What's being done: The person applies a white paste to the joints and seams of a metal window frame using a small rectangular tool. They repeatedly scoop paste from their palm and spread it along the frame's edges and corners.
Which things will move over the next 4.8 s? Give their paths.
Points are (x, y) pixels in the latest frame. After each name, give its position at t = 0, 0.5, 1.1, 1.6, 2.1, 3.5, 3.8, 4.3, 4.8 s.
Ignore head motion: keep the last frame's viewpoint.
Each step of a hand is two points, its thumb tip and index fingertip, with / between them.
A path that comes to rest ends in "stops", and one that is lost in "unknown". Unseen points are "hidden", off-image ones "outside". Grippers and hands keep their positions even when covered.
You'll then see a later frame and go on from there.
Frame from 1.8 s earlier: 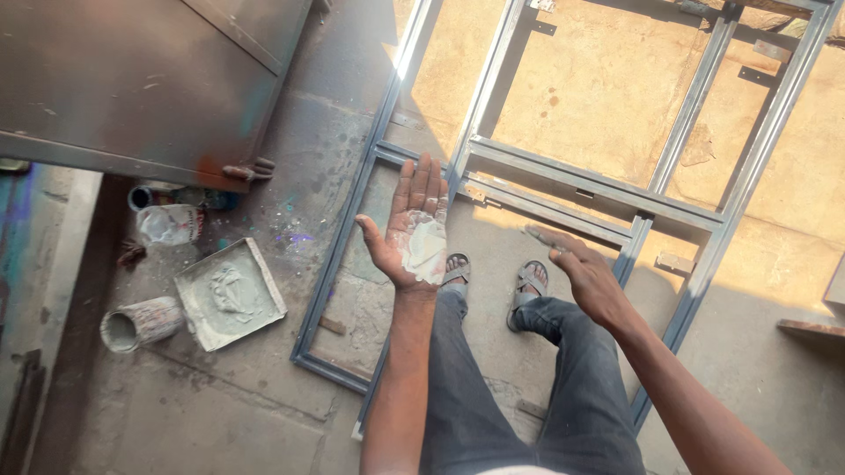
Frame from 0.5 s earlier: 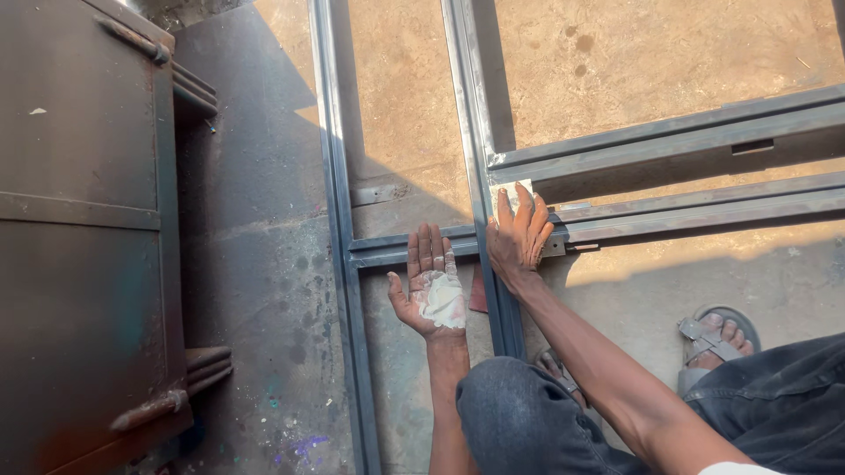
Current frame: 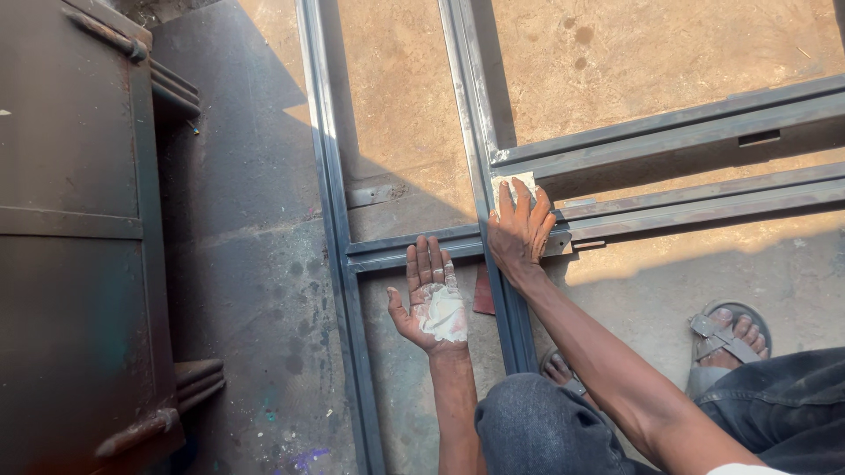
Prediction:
small rectangular putty scraper: (514, 190) (515, 199) (513, 206) (521, 185) (513, 194) (537, 207) (560, 166) (500, 167) (537, 227)
left hand: (389, 290)/(412, 248) (386, 290)/(407, 249) (386, 288)/(408, 248) (388, 291)/(409, 251) (381, 295)/(400, 253) (356, 292)/(382, 238) (368, 301)/(395, 248) (366, 305)/(388, 256) (353, 295)/(383, 225)
right hand: (495, 215)/(505, 186) (495, 227)/(507, 195) (494, 232)/(504, 200) (512, 217)/(522, 185) (495, 221)/(506, 188) (547, 220)/(544, 207) (573, 161)/(580, 165) (519, 165)/(522, 165) (534, 227)/(545, 230)

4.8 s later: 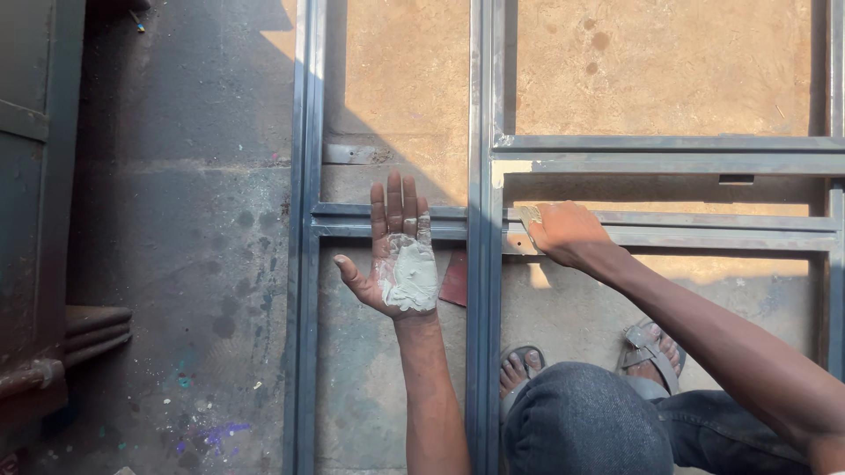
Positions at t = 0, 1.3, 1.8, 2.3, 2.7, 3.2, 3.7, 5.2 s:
small rectangular putty scraper: (529, 222) (459, 301) (460, 243) (552, 97) (520, 119) (512, 129) (534, 126) (522, 125)
left hand: (333, 258)/(379, 185) (392, 225)/(434, 193) (335, 224)/(372, 144) (237, 140)/(351, 27) (329, 206)/(399, 122) (370, 261)/(400, 175) (372, 266)/(391, 182) (363, 325)/(389, 200)
right hand: (529, 221)/(536, 226) (482, 275)/(445, 282) (495, 270)/(454, 247) (582, 132)/(547, 115) (544, 149)/(514, 133) (538, 156)/(508, 142) (552, 153)/(521, 139) (544, 152)/(511, 139)

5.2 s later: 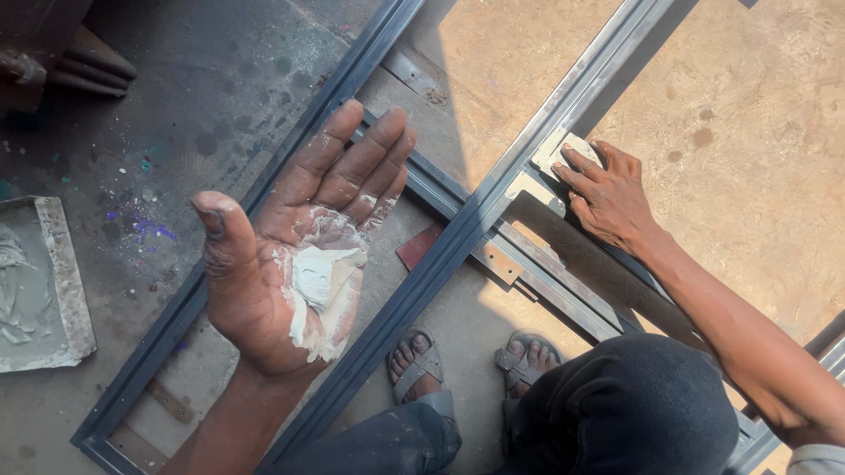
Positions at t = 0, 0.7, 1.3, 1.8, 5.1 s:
small rectangular putty scraper: (570, 157) (571, 152) (562, 153) (602, 184) hidden
left hand: (199, 202)/(353, 119) (201, 213)/(359, 132) (160, 229)/(339, 130) (375, 139)/(447, 87) (330, 316)/(354, 227)
right hand: (570, 195)/(552, 163) (569, 191)/(555, 160) (569, 192)/(551, 160) (594, 229)/(585, 191) (443, 184)/(444, 183)

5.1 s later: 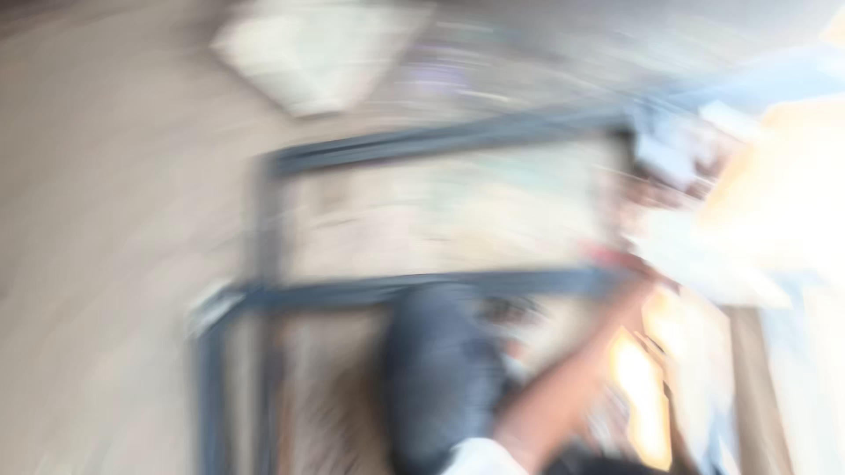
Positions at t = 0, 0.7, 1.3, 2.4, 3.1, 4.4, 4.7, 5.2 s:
small rectangular putty scraper: hidden outside (834, 232) (828, 356) outside hidden hidden hidden
left hand: (620, 218)/(689, 180) (619, 166)/(707, 138) (666, 194)/(737, 190) (750, 208)/outside (645, 167)/(740, 144) unknown
right hand: (800, 213)/(787, 215) outside outside outside outside unknown

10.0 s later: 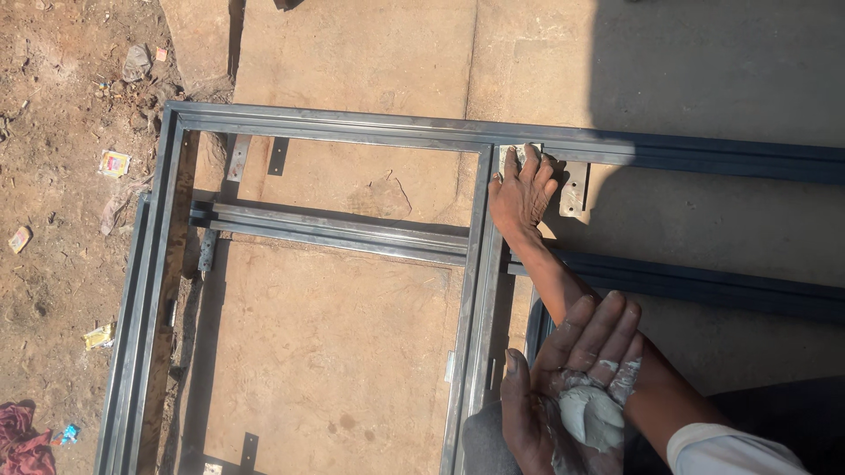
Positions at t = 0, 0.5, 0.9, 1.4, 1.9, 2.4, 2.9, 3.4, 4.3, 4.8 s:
small rectangular putty scraper: (520, 160) (517, 161) (510, 172) (521, 159) (518, 158) (521, 161) (499, 204) (551, 199) (515, 144) (540, 127)
left hand: (506, 358)/(586, 307) (495, 355)/(575, 304) (496, 358)/(578, 308) (490, 355)/(574, 304) (483, 353)/(566, 302) (481, 347)/(563, 299) (334, 362)/(389, 293) (319, 340)/(356, 275) (346, 335)/(376, 278) (318, 300)/(348, 230)
right hand: (493, 184)/(512, 156) (491, 187)/(512, 157) (486, 192)/(506, 162) (500, 181)/(519, 155) (492, 186)/(516, 157) (500, 183)/(521, 155) (485, 232)/(494, 199) (563, 216)/(544, 197) (527, 145)/(523, 142) (537, 139)/(544, 141)

